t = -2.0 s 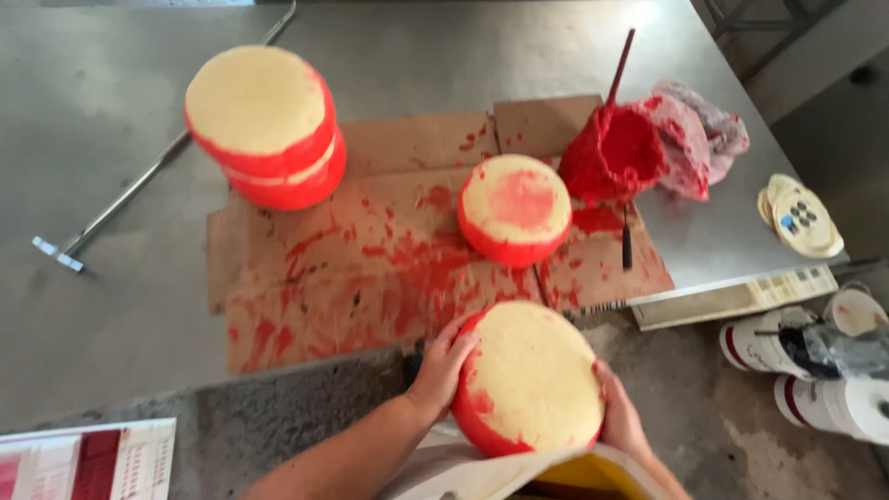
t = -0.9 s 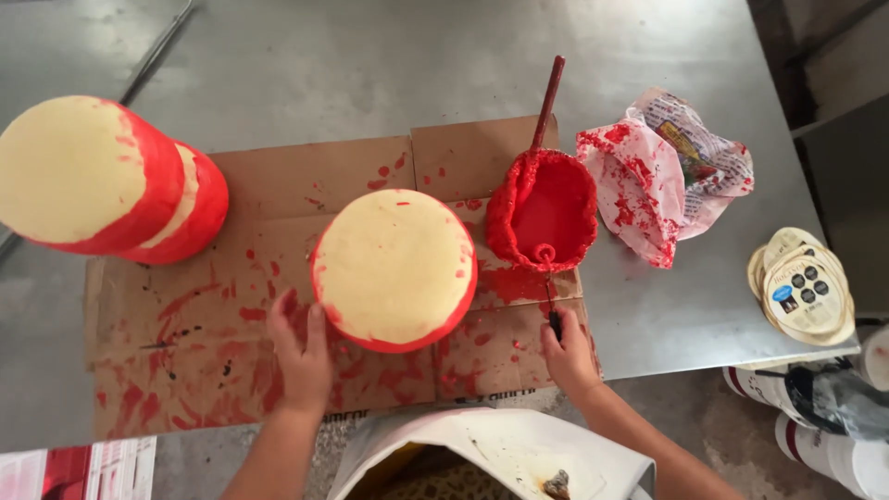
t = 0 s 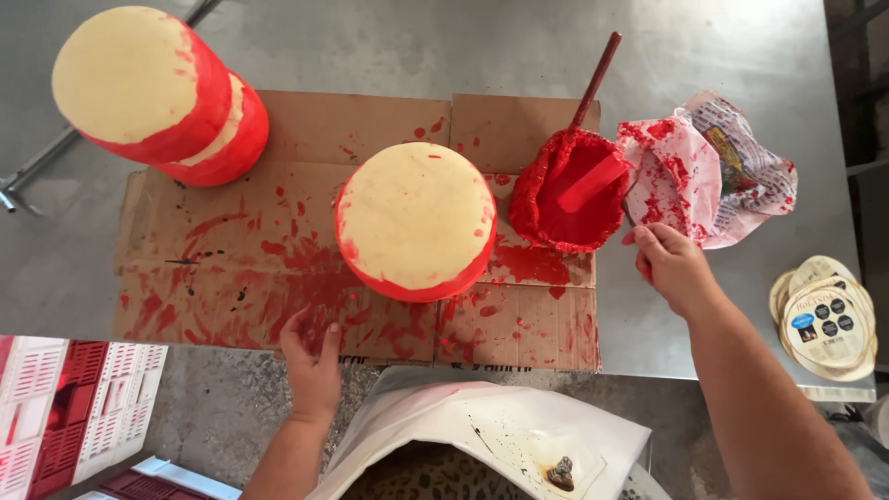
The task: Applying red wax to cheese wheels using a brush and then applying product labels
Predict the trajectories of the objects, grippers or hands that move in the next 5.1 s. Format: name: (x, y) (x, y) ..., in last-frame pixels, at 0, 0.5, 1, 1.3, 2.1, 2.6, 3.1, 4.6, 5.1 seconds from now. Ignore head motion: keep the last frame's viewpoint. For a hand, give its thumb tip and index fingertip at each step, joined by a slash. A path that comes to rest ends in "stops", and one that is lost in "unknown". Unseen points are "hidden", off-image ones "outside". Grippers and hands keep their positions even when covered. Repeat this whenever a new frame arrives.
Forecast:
small red paint roller with black handle: (615, 181) (620, 173) (570, 213) (524, 201) (490, 177) (495, 220) (501, 227) (482, 275) (492, 233)
left hand: (329, 327)/(307, 312) (325, 335)/(301, 319) (329, 335)/(302, 323) (318, 312)/(284, 287) (410, 132)/(388, 135) (440, 127)/(419, 176) (433, 130)/(410, 179) (425, 124)/(403, 174) (364, 134)/(358, 179)
right hand: (641, 227)/(626, 245) (656, 214)/(657, 219) (607, 255)/(595, 253) (568, 257)/(556, 236) (521, 219)/(519, 207) (525, 259)/(520, 245) (527, 285)/(520, 270) (510, 334)/(501, 320) (519, 298)/(512, 286)

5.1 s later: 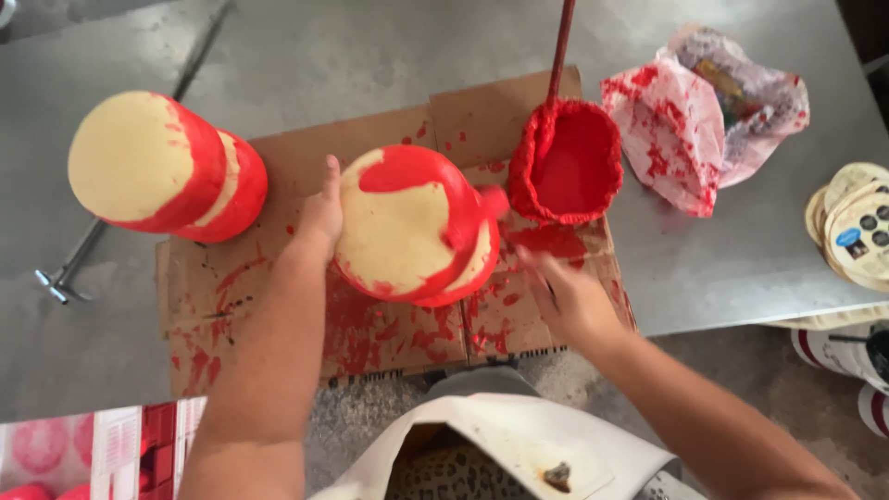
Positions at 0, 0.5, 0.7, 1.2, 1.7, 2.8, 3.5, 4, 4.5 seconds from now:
cheese wheel with red wax coating: (406, 222) (406, 223) (406, 224) (406, 224) (410, 221) (407, 232) (404, 243) stops
small red paint roller with black handle: (492, 219) (465, 194) (480, 208) (487, 202) (496, 238) (487, 212) (457, 181) (495, 217) (480, 233)
left hand: (340, 154)/(351, 198) (343, 154)/(358, 195) (340, 153)/(358, 193) (338, 150)/(360, 196) (346, 146)/(366, 197) (323, 205)/(314, 219) (314, 229)/(313, 242) (315, 236)/(322, 242) (298, 225)/(362, 218)
right hand: (529, 276)/(520, 266) (518, 255)/(507, 234) (540, 256)/(532, 240) (523, 259)/(517, 249) (524, 297)/(514, 281) (535, 267)/(528, 257) (527, 231)/(501, 212) (534, 264)/(538, 259) (532, 283)/(512, 257)

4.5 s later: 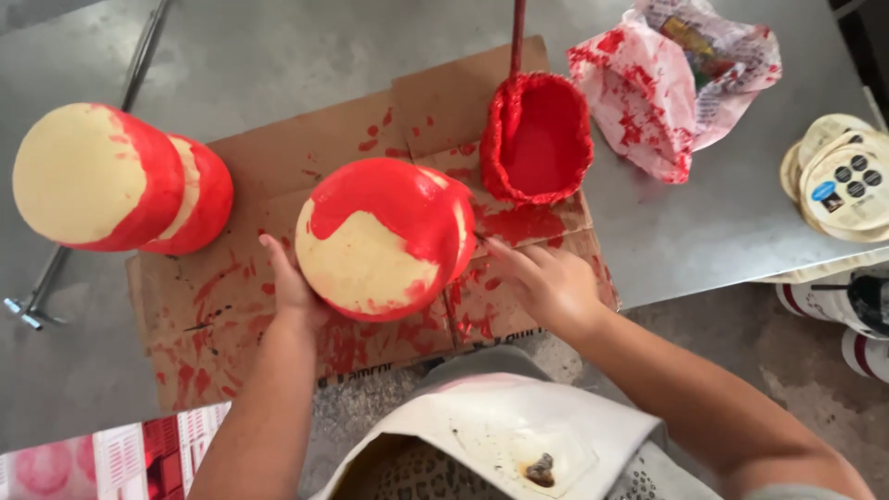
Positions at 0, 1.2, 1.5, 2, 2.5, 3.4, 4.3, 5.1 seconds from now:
cheese wheel with red wax coating: (378, 237) (388, 252) (397, 249) (394, 249) (392, 255) (395, 243) stops
small red paint roller with black handle: (456, 222) (385, 185) (458, 230) (432, 218) (455, 182) (499, 201) (479, 217) (471, 189)
left hand: (262, 234)/(332, 218) (340, 315)/(363, 294) (375, 318)/(357, 297) (363, 317)/(374, 302) (347, 308)/(386, 300) (383, 300)/(422, 298) (364, 336)/(389, 333) (288, 251)/(341, 261)
right hand: (513, 269)/(490, 244) (465, 216)/(432, 205) (537, 256)/(512, 241) (523, 229)/(477, 226) (499, 233)/(489, 218) (556, 248)/(553, 237) (526, 254)/(549, 286) (498, 227)/(498, 252)

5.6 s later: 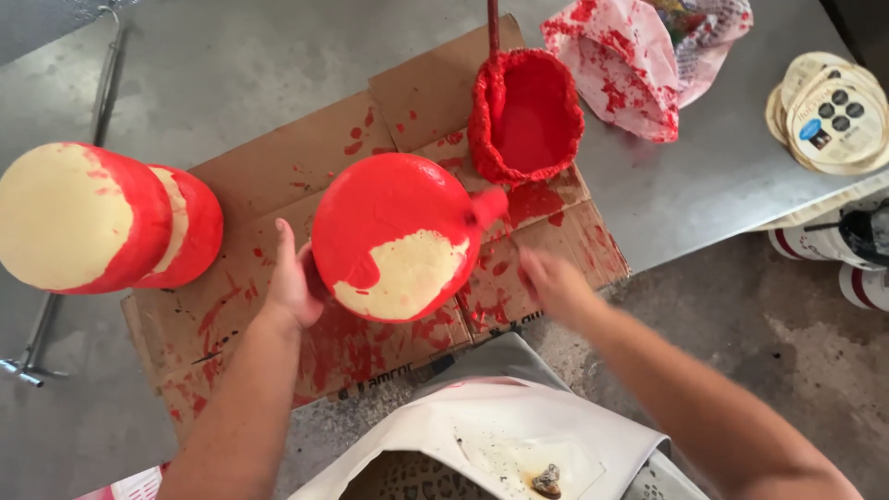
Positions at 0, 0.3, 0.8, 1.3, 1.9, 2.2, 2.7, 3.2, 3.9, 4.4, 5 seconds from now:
cheese wheel with red wax coating: (394, 237) (394, 238) (396, 229) (410, 230) (409, 230) (409, 232) (410, 229) (416, 232) (415, 230) (394, 221) (395, 230)
small red paint roller with black handle: (495, 215) (490, 200) (451, 141) (433, 183) (455, 208) (447, 227) (467, 199) (499, 185) (495, 180) (504, 239) (467, 210)
left hand: (279, 220)/(340, 233) (271, 227)/(342, 232) (306, 300)/(364, 292) (328, 304)/(383, 298) (330, 304)/(386, 297) (336, 308)/(386, 300) (341, 305)/(391, 294) (346, 307)/(393, 296) (452, 325)/(448, 301) (417, 316)/(399, 290) (378, 352)/(371, 316)
right hand: (524, 256)/(526, 289) (517, 242)/(497, 259) (490, 163)/(503, 200) (479, 189)/(505, 194) (519, 224)/(524, 220) (504, 236)/(523, 227) (535, 218)/(557, 212) (552, 203)/(571, 212) (527, 210)/(552, 242) (542, 269)/(557, 302) (511, 245)/(537, 252)

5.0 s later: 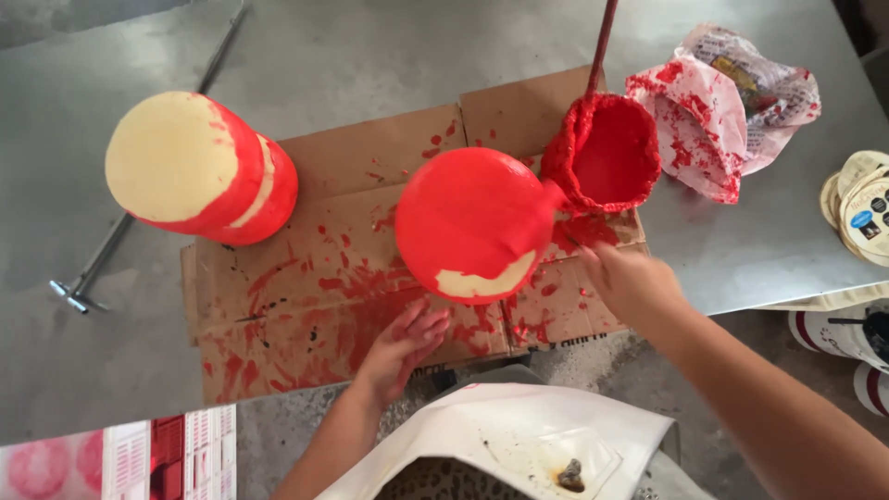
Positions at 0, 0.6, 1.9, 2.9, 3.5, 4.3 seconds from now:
small red paint roller with black handle: (545, 219) (507, 279) (427, 267) (478, 258) (545, 289) (562, 213)
left hand: (431, 337)/(424, 304) (376, 345)/(387, 327) (353, 349)/(368, 338) (371, 349)/(386, 341) (366, 350)/(379, 342) (366, 323)/(383, 318)
right hand: (582, 259)/(603, 271) (561, 302)/(590, 307) (449, 309)/(468, 320) (496, 306)/(505, 318) (544, 339)/(534, 375) (562, 261)/(547, 295)

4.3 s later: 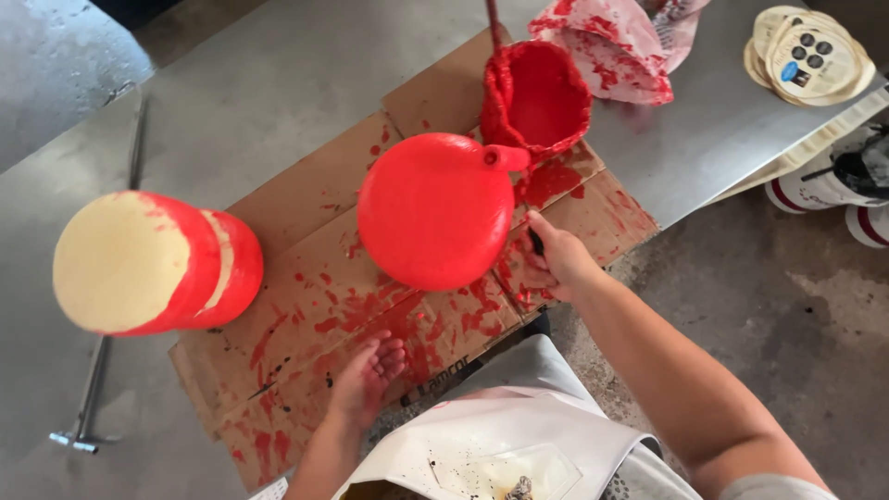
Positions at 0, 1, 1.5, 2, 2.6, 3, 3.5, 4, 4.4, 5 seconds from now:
small red paint roller with black handle: (514, 167) (507, 282) (518, 269) (408, 294) (466, 308) (456, 222) (417, 220) (418, 227) (377, 235) (397, 212)
left hand: (373, 346)/(388, 335) (338, 300)/(376, 295) (330, 374)/(366, 360) (339, 381)/(373, 363) (335, 410)/(363, 394) (349, 407)/(368, 391) (353, 420)/(369, 403) stops
right hand: (533, 212)/(531, 249) (542, 296)/(572, 326) (556, 290)/(581, 320) (442, 316)/(459, 349) (498, 339)/(521, 377) (519, 256)/(512, 237) (472, 244)/(464, 234) (478, 263)/(474, 263) (435, 261)/(439, 273) (447, 231)/(446, 218)

